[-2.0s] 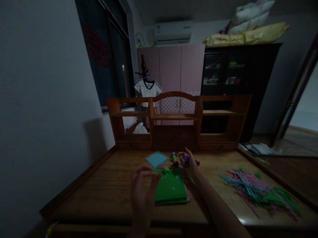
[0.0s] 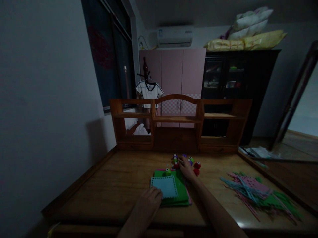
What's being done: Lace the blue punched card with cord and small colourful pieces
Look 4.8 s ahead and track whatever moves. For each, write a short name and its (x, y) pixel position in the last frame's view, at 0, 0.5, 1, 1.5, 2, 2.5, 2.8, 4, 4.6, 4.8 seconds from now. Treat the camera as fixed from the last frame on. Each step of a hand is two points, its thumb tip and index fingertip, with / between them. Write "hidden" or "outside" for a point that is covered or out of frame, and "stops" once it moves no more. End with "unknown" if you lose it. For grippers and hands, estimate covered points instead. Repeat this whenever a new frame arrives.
left hand: (158, 200)/(163, 198) (157, 201)/(160, 201) (159, 201)/(160, 200) (166, 196)/(166, 196) (166, 194)/(165, 193) (167, 196)/(164, 196) (167, 196)/(163, 196) (163, 196)/(164, 190) (167, 193)/(164, 193) (169, 199)/(164, 194)
right hand: (179, 161)/(177, 157) (167, 178)/(163, 179) (168, 188)/(167, 181) (175, 193)/(175, 192) (174, 193)/(176, 193) stops

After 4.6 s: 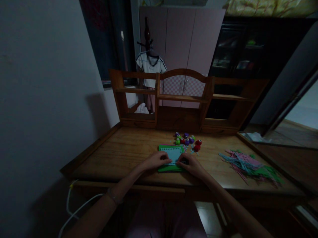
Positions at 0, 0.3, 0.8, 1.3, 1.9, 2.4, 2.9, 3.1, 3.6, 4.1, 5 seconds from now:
left hand: (172, 161)/(168, 162) (174, 166)/(169, 162) (170, 166)/(166, 160) (161, 170)/(161, 162) (174, 180)/(176, 168) (172, 175)/(176, 167) (175, 176)/(178, 165) (177, 176)/(179, 165) (172, 177)/(174, 166) (171, 160)/(172, 152) (178, 163)/(174, 162)
right hand: (179, 163)/(179, 163) (178, 163)/(179, 163) (178, 163)/(179, 163) (179, 163)/(179, 163) (179, 162)/(179, 162) (180, 174)/(171, 163) (189, 174)/(180, 164) (190, 174)/(182, 164) (197, 170)/(191, 164) (185, 162)/(183, 158) (182, 163)/(183, 164)

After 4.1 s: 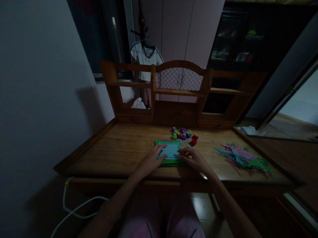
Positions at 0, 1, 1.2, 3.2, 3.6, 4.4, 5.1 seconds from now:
left hand: (167, 155)/(169, 147) (174, 158)/(171, 157) (175, 158)/(171, 157) (169, 158)/(168, 151) (174, 169)/(180, 162) (158, 170)/(163, 161) (162, 170)/(166, 160)
right hand: (181, 157)/(179, 153) (178, 158)/(179, 159) (178, 158)/(179, 159) (186, 166)/(180, 163) (186, 171)/(181, 163) (184, 167)/(180, 163) (178, 166)/(172, 162)

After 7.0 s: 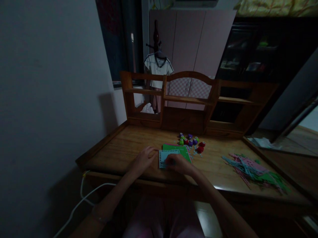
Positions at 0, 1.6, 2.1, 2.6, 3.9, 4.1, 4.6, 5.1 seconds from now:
light blue punched card: (169, 159) (175, 157) stops
thin blue perforated strip: hidden hidden hidden hidden (173, 166) (172, 168) (177, 170) (179, 172)
left hand: (157, 153)/(159, 151) (166, 160)/(169, 153) (166, 160)/(168, 153) (166, 161)/(169, 153) (172, 173)/(174, 165) (172, 176)/(174, 167) (174, 176)/(177, 166) (176, 173)/(180, 165)
right hand: (168, 168)/(167, 164) (167, 164)/(166, 161) (168, 163)/(167, 162) (172, 168)/(171, 167) (177, 166)/(175, 163) (176, 165)/(175, 164) (183, 169)/(179, 162) (183, 169)/(183, 168)

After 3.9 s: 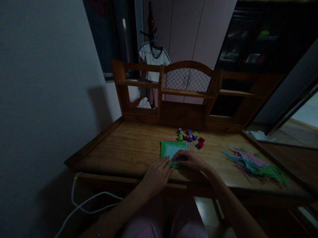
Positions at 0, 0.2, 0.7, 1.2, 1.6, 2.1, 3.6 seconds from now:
thin blue perforated strip: (173, 164) (171, 166) (178, 168) (179, 170) (188, 175) (187, 177) hidden
left hand: (172, 171)/(174, 162) (172, 174)/(174, 165) (174, 175)/(177, 164) (177, 171)/(180, 162) (177, 172)/(182, 162) (178, 172)/(182, 161) (181, 177)/(183, 166)
right hand: (177, 164)/(175, 160) (176, 163)/(175, 161) (184, 167)/(179, 159) (184, 167)/(183, 166) (188, 166)/(183, 160) (193, 172)/(192, 170) unknown

